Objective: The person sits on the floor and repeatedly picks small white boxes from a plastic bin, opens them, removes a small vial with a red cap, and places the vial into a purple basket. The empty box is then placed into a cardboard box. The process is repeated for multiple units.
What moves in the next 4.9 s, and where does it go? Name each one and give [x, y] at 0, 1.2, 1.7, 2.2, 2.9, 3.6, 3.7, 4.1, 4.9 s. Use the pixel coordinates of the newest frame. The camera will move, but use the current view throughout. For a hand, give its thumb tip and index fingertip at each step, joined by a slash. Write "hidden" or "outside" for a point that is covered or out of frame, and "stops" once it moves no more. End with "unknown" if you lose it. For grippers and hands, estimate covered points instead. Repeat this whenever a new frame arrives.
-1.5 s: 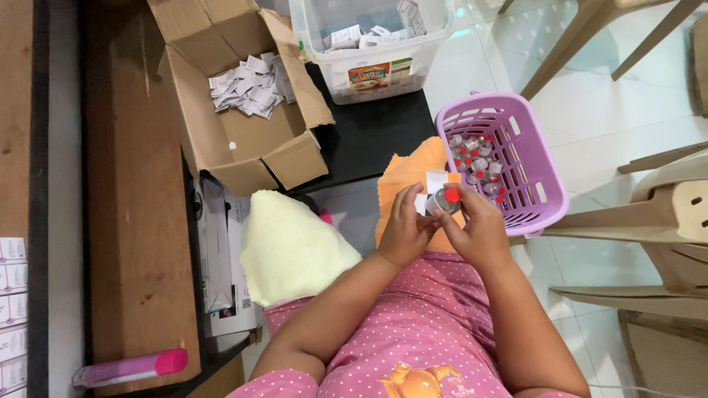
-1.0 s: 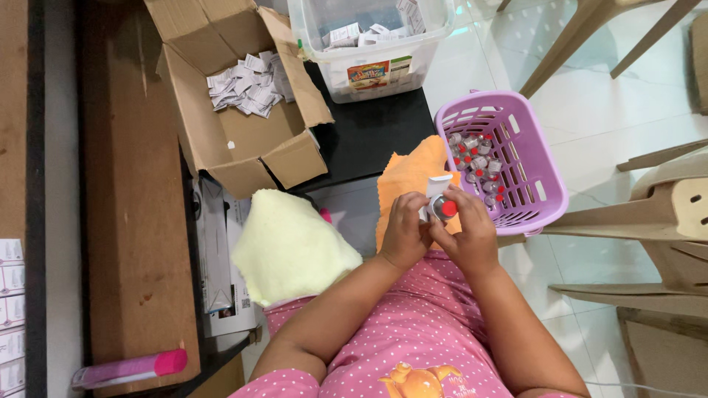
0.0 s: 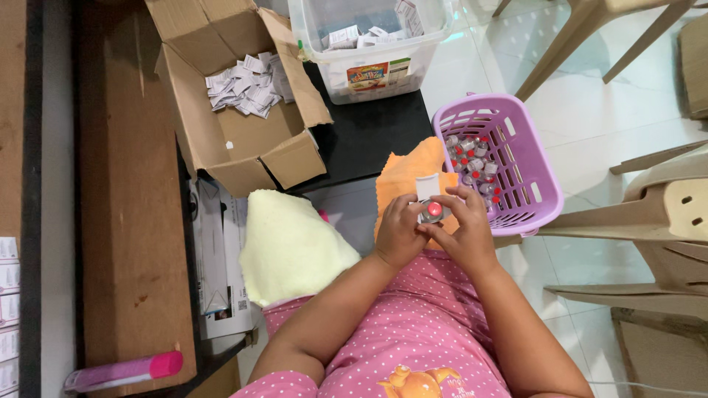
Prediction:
small white medicine box: [428, 203] [429, 202] [427, 205] [427, 207] [419, 201] outside outside stops
clear plastic bin: [372, 44] [372, 44] [372, 44] [372, 44] [372, 44] [372, 44] [372, 44] [372, 44] [385, 53]
left hand: [435, 223]/[424, 204] [433, 219]/[409, 190] [432, 222]/[417, 189] [432, 218]/[421, 190] [426, 212]/[426, 192] outside outside [116, 150]/[73, 132] [378, 121]/[384, 113]
right hand: [422, 229]/[437, 200] [443, 206]/[437, 197] [443, 203]/[436, 196] [441, 218]/[432, 206] [424, 217]/[418, 209] [377, 250]/[372, 241] [377, 249]/[371, 240] [371, 242]/[367, 236] [421, 204]/[422, 199]

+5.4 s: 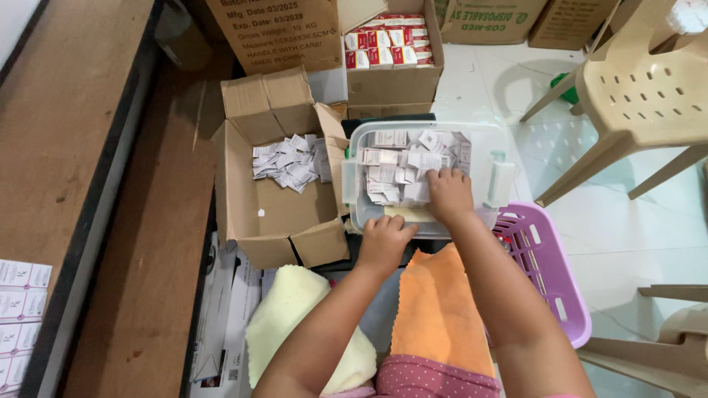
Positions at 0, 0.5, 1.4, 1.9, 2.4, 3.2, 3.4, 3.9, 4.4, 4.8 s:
clear plastic bin: [426, 177] [410, 138] stops
small white medicine box: hidden [473, 178] [389, 282] [398, 288] [403, 306] [413, 294] [413, 297] [401, 299] [376, 312] [372, 312]
left hand: [404, 235]/[415, 228] [396, 181]/[410, 149] [389, 274]/[385, 254] [359, 255]/[404, 267] [386, 260]/[408, 274] [390, 269]/[413, 276] [394, 272]/[415, 277] [381, 287]/[363, 250] [344, 277]/[385, 283] [350, 290]/[378, 275]
right hand: [433, 203]/[432, 175] [475, 184]/[475, 173] [413, 341]/[430, 293] [408, 353]/[424, 306] [413, 359]/[404, 305] [424, 337]/[414, 320] [422, 319]/[424, 306] [435, 331]/[437, 314] [384, 358]/[406, 351] [388, 363]/[396, 352]

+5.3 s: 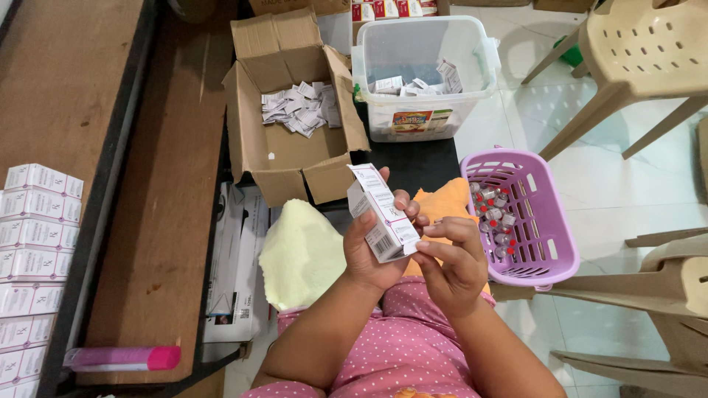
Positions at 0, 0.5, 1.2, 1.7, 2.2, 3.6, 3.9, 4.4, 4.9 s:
small white medicine box: [384, 214] [390, 213] [436, 229] [406, 193] [382, 183] [395, 169] stops
glass vial with red cap: hidden hidden hidden hidden hidden [359, 186] [373, 169] [374, 184] [387, 206]
folded white paper leaflet: hidden hidden hidden hidden hidden hidden hidden [355, 182] [380, 220]
left hand: [368, 215]/[385, 171] [407, 233]/[380, 173] [435, 245]/[431, 216] [418, 206]/[409, 184] [390, 192]/[383, 181] [305, 135]/[295, 124] [305, 135]/[304, 131] [361, 184]/[349, 184] [395, 230]/[373, 209]
right hand: [408, 251]/[421, 242] [423, 241]/[436, 229] [443, 224]/[437, 217] [497, 218]/[499, 216] [472, 244]/[482, 237] [367, 190]/[373, 177] [386, 169]/[387, 157] [384, 178]/[378, 165] [404, 203]/[399, 180]

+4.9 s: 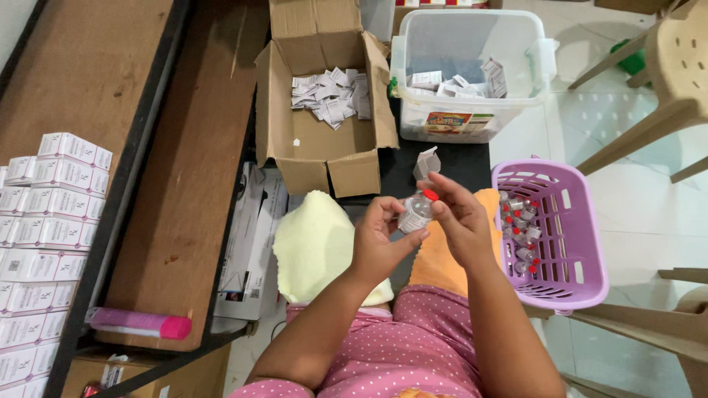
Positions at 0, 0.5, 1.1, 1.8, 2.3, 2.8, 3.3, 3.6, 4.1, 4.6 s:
small white medicine box: [427, 167] [427, 167] [425, 168] [485, 240] [485, 242] [483, 242] [482, 240] [483, 242] stops
glass vial with red cap: [418, 209] [431, 213] [453, 203] [509, 239] [491, 248] [489, 247] [481, 243] [483, 244] hidden hidden
folded white paper leaflet: [409, 222] [421, 221] [445, 204] [498, 241] hidden hidden hidden hidden hidden hidden
left hand: [424, 235]/[403, 211] [427, 231]/[422, 209] [429, 187]/[426, 158] [488, 261]/[472, 238] [486, 263]/[474, 238] [478, 259]/[472, 234] [474, 259]/[463, 227] [476, 261]/[471, 236] [477, 265]/[467, 227] [477, 264]/[469, 222]
right hand: [437, 208]/[434, 183] [422, 223]/[428, 205] [444, 209]/[460, 190] [494, 249]/[517, 220] [482, 263]/[496, 232] [471, 256]/[495, 237] [464, 257]/[490, 235] [477, 257]/[500, 232] [492, 246]/[496, 230] [488, 250]/[485, 239]

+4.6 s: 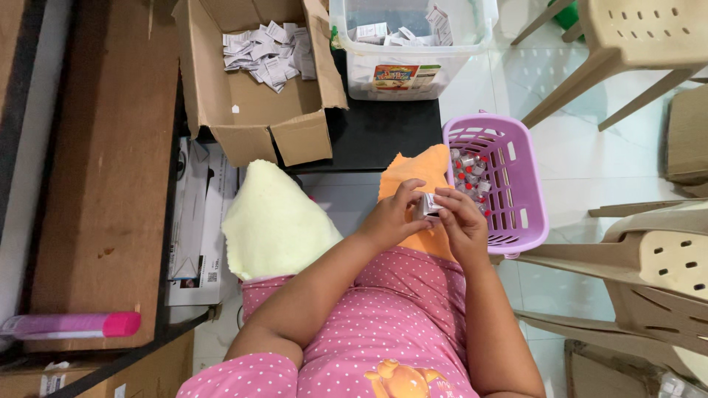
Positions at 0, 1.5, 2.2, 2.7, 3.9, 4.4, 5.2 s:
small white medicine box: [430, 206] outside outside stops
left hand: [430, 225]/[420, 184] outside [11, 49]/outside [275, 121]/[278, 108] [375, 171]/[386, 149] [420, 191]/[423, 181] [411, 192]/[419, 173]
right hand: [440, 210]/[436, 199] [383, 234]/[380, 228] [359, 206]/[355, 198] [343, 171]/[343, 169] [404, 156]/[413, 137] [462, 217]/[468, 216] [461, 212]/[463, 209]

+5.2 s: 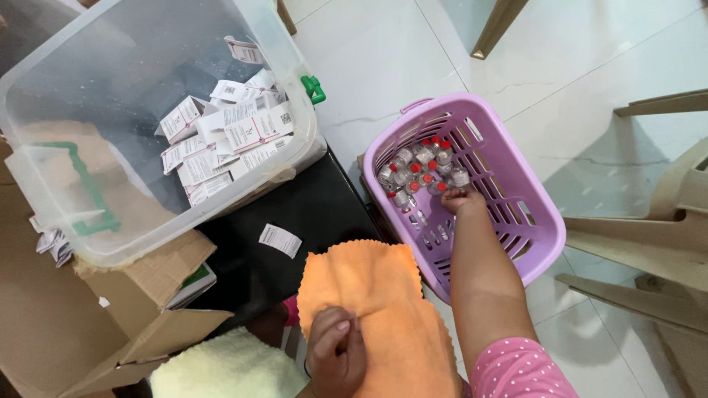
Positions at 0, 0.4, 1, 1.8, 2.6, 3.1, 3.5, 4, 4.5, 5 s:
glass vial with red cap: hidden [474, 174] [366, 244] [301, 249] [293, 263] [252, 365] outside stops
small white medicine box: hidden hidden hidden hidden [169, 167] outside outside outside outside outside
left hand: [354, 320]/[344, 321] [342, 338]/[327, 345] [290, 357]/[281, 355] [245, 146]/[251, 118] [171, 216]/[129, 185] outside outside outside outside outside
right hand: [461, 181]/[462, 181] [480, 179]/[477, 179] [400, 242]/[397, 238] [287, 256]/[299, 245] [283, 250]/[294, 224] outside/[225, 367] outside outside outside outside

